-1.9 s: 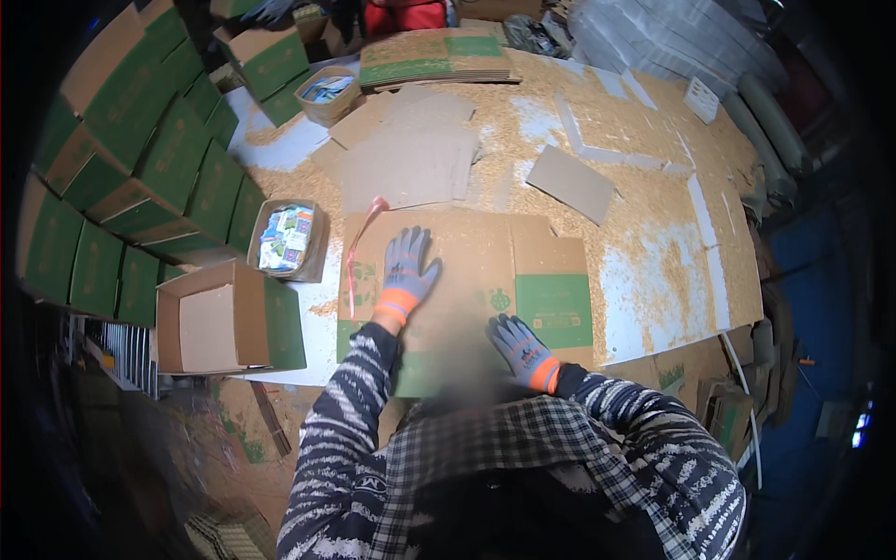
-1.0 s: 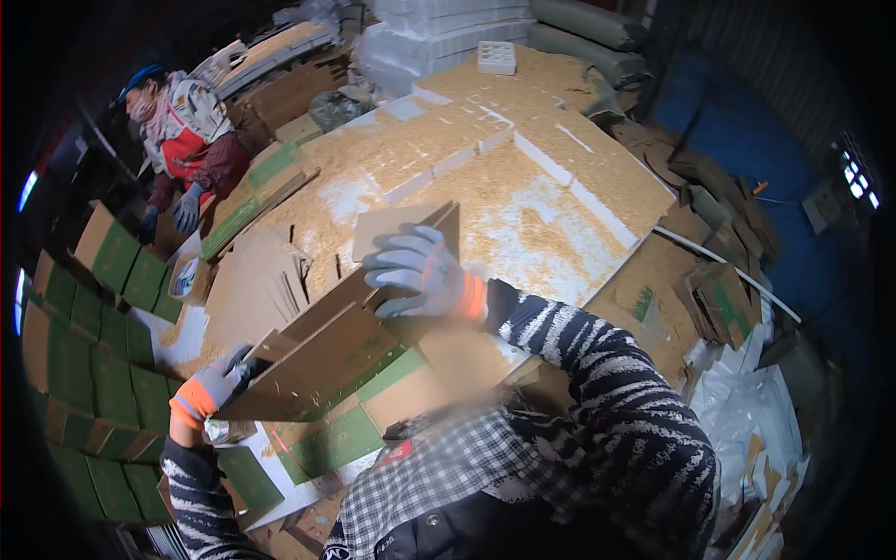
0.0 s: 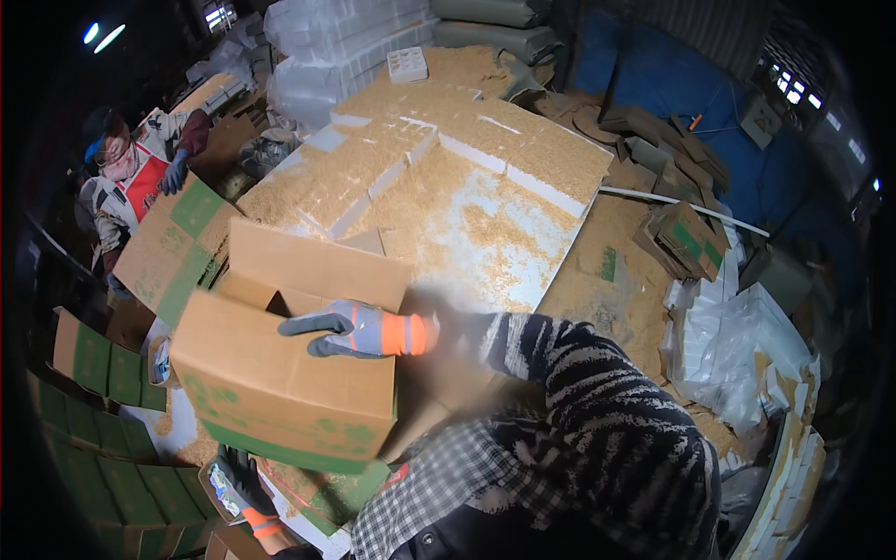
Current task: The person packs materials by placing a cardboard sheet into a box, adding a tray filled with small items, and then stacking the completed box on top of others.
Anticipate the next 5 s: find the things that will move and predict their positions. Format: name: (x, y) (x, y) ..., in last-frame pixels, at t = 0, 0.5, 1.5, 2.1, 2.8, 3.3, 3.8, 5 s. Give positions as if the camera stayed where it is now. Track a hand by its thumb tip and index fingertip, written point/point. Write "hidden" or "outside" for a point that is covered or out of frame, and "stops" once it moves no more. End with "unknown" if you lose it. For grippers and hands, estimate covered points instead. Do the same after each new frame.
green and brown cardboard box: (287, 357) (309, 402) (307, 431) (310, 407) (313, 421) (309, 417) (303, 409) (296, 417)
white foam tray filled with husks: (550, 168) (550, 168) (521, 261) (473, 223) (279, 404) (296, 413) (296, 413) hidden
white foam tray filled with husks: (480, 133) (480, 133) (415, 235) (369, 252) (369, 252) (369, 252) (396, 239) (291, 413)
left hand: (220, 457)/(216, 441) (320, 460)/(309, 433) (258, 456)/(231, 442) (253, 455)/(221, 434) (250, 464)/(216, 445) (246, 481)/(211, 461) (246, 470)/(213, 450) (261, 487)/(225, 461)
right hand: (316, 352)/(286, 326) (393, 305)/(389, 307) (556, 243)/(577, 215) (566, 204)/(553, 191) (247, 347)/(250, 306) (395, 231)/(437, 192) (445, 228)/(462, 206) (275, 343)/(266, 338)

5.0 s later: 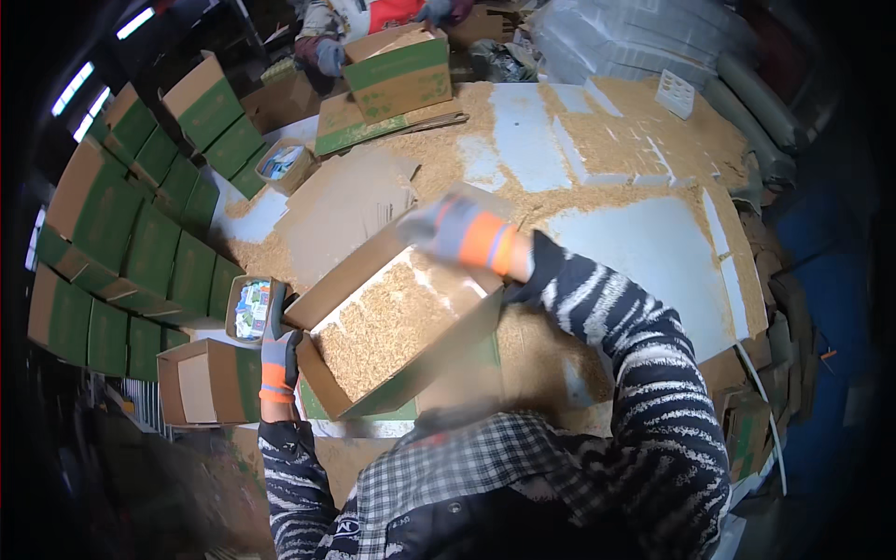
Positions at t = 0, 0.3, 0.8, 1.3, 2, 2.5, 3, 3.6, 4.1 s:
green and brown cardboard box: (392, 315) (404, 307) (411, 310) (411, 310) (411, 310) (414, 302) (337, 346) (208, 364) (151, 367)
plain cardboard sheet: (479, 200) (479, 200) (553, 193) (510, 103) (435, 283) stops
small printed card: hidden hidden (263, 293) (254, 253) hidden hidden hidden hidden hidden
left hand: (296, 336)/(284, 288) (303, 289)/(300, 263) (266, 293)/(260, 292) (263, 289)/(261, 274) (298, 343)/(288, 308) (382, 334)/(352, 329) (249, 350)/(292, 326) (194, 425)/(196, 412) (224, 453)/(223, 447)
right hand: (429, 238)/(423, 224) (512, 232)/(531, 193) (583, 199)/(586, 195) (576, 183)/(578, 164) (530, 215)/(513, 204) (498, 252)/(484, 242) (462, 325)/(449, 313) (270, 362)/(268, 355) (260, 349)/(252, 318)

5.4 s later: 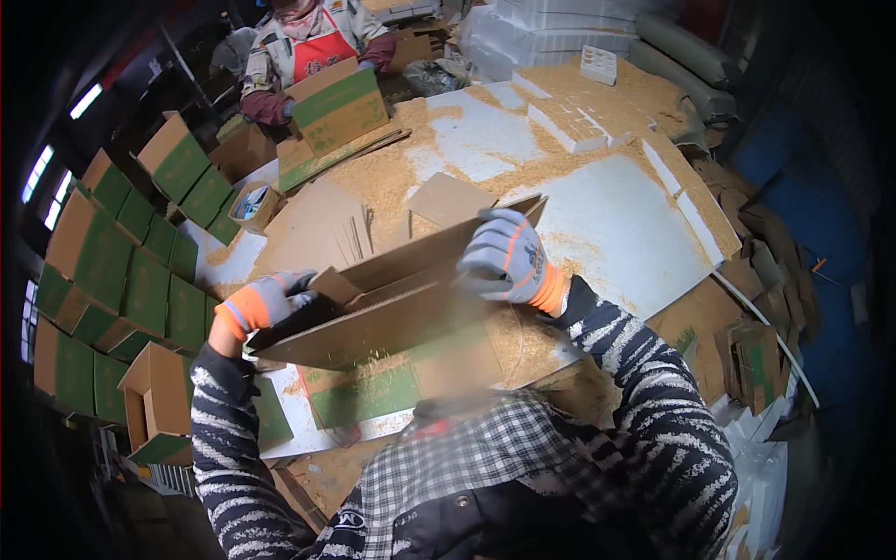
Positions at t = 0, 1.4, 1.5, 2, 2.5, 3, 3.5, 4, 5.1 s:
green and brown cardboard box: (399, 297) (390, 290) (381, 301) (381, 298) (383, 297) (349, 323) (384, 311) (392, 302) (377, 307)
white foam tray filled with husks: (707, 224) (707, 224) (707, 224) (712, 225) (702, 243) (610, 295) (630, 282) (444, 190) (364, 315)
white foam tray filled with husks: (668, 164) (668, 164) (668, 164) (670, 159) (651, 175) (535, 216) stops
left hand: (309, 293)/(314, 274) (367, 356)/(368, 317) (354, 348)/(349, 328) (298, 279)/(275, 277) (316, 270)/(298, 269) (285, 319)/(283, 321) (305, 341)/(284, 320) (329, 311)/(302, 290) (318, 353)/(290, 321)
right hand: (470, 284)/(470, 264) (437, 350)/(435, 364) (494, 280)/(492, 293) (665, 194)/(678, 184) (651, 226)/(661, 213) (658, 310)/(680, 291) (675, 295)/(689, 282) (575, 128)/(555, 114) (531, 212)/(537, 195)

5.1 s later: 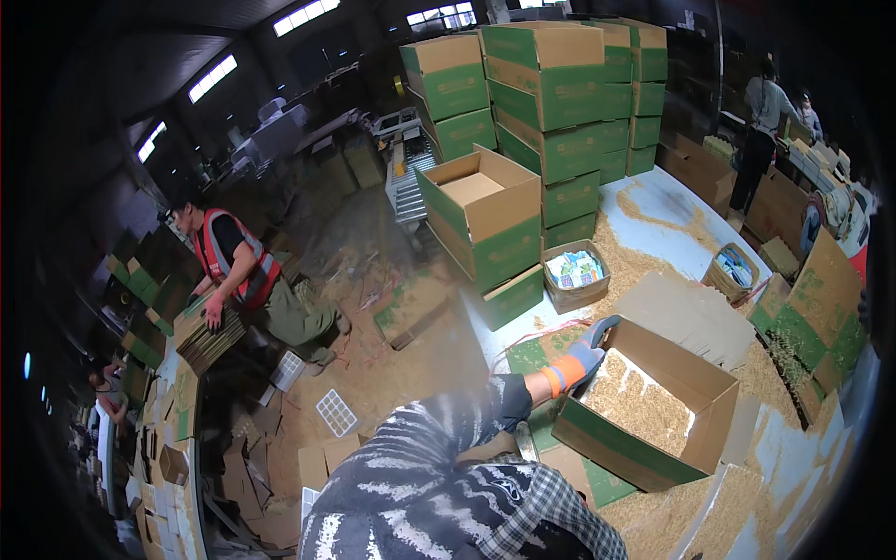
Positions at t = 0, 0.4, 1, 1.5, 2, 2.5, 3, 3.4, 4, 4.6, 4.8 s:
white foam tray filled with husks: (728, 518) (737, 493) (748, 401) (664, 389) (647, 407) (653, 402) (653, 402) (653, 402) (653, 402) hidden hidden
plain cardboard sheet: (739, 427) (739, 427) (739, 427) (739, 427) (739, 427) (733, 418) (770, 449) (800, 377) (649, 402) (644, 412) (644, 412)
small printed card: hidden hidden hidden hidden hidden (556, 257) (569, 247) (612, 233) hidden hidden hidden
left hand: (595, 357)/(616, 320) (593, 346)/(606, 317) (614, 342)/(632, 326) (620, 391)/(641, 355) (608, 401)/(631, 372) (555, 272)/(553, 266) (572, 255)/(572, 247) (598, 257)/(606, 243) (605, 392)/(623, 398) (603, 393)/(606, 369) (589, 380)/(589, 361)
right hand: (726, 514)/(741, 514) (722, 540)/(733, 547) (786, 472)/(798, 448) (702, 428)/(716, 416) (753, 396)/(763, 384) (733, 445)/(739, 442) (764, 496)/(771, 493) (788, 461)/(800, 447) (670, 455)/(666, 443) (713, 439)/(730, 423) (698, 456)/(715, 457)

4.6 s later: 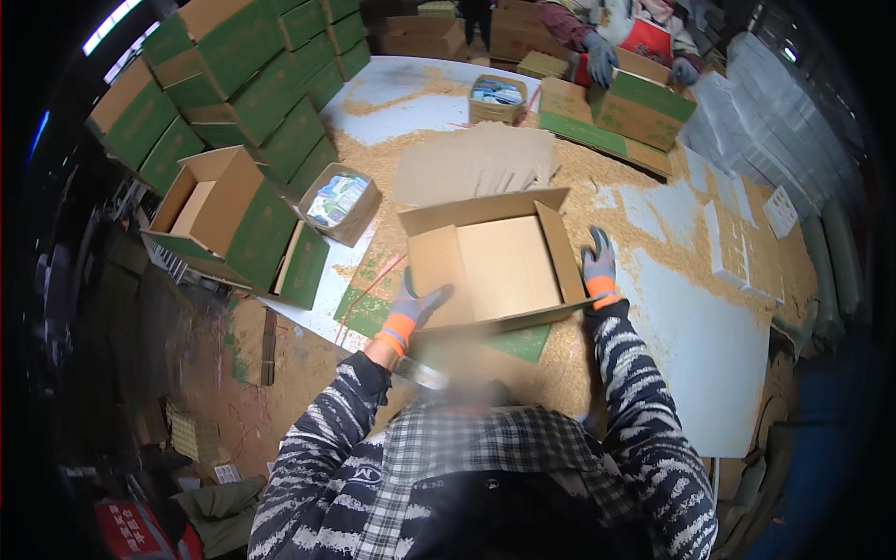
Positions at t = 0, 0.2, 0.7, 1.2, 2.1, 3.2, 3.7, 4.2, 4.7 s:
green and brown cardboard box: (493, 266) (498, 273) (422, 151) (180, 176) (195, 176) stops
green and brown cardboard box: (455, 343) (455, 343) (455, 343) (455, 343) (511, 326) (498, 276) (510, 292) (528, 226) (532, 262)
left hand: (447, 288)/(433, 265) (426, 286)/(413, 269) (154, 190)/(162, 167) (162, 247)/(168, 235) (474, 291)/(475, 254) (401, 166)/(409, 157) (468, 267)/(489, 257) (396, 227)/(398, 185) (435, 260)/(440, 236)
right hand: (585, 248)/(591, 226) (583, 269)/(599, 258) (524, 195)/(505, 178) (252, 181)/(238, 187) (503, 380)/(514, 345) (562, 365)/(570, 359) (491, 374)/(479, 328) (557, 295)/(546, 272) (693, 279)/(694, 272)

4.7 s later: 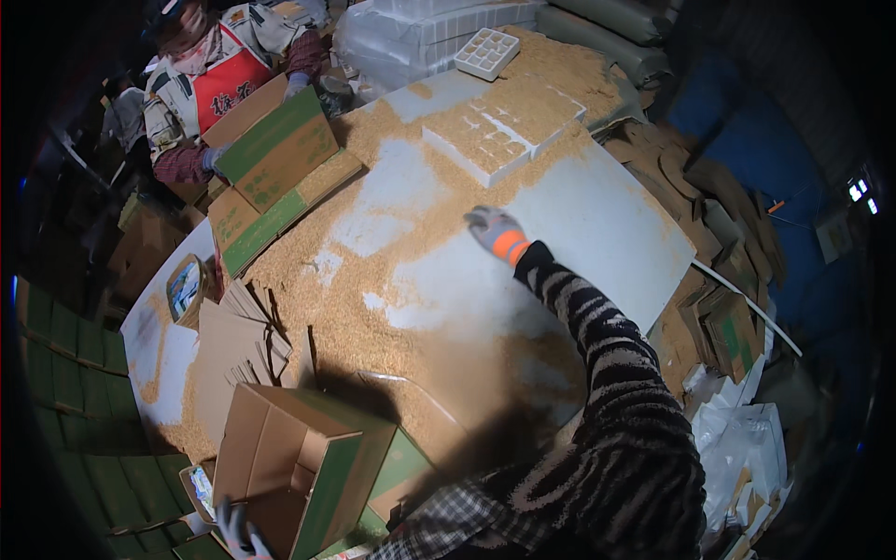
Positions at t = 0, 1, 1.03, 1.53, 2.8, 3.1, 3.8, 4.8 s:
green and brown cardboard box: (301, 469) (303, 468) (299, 473) (315, 468) (291, 450) (294, 483) (297, 472) (298, 482)
white foam tray filled with husks: (529, 115) (547, 228) (546, 248) (509, 379) (283, 439) (288, 490) (288, 490) hidden
white foam tray filled with husks: (476, 146) (468, 212) (467, 231) (418, 401) (418, 401) (418, 401) (447, 297) (284, 482)
left hand: (268, 526)/(252, 506) (241, 516)/(225, 499) (241, 516)/(225, 498) (255, 507)/(230, 484) (258, 513)/(221, 493) (260, 539)/(224, 519) (264, 526)/(228, 505) (263, 512)/(225, 491)
right hand: (470, 223)/(466, 213) (497, 284)/(481, 263) (493, 299)/(478, 277) (556, 346)/(568, 318) (303, 378)/(296, 363) (275, 446)/(266, 436) (510, 265)/(513, 255) (311, 419)/(304, 377)

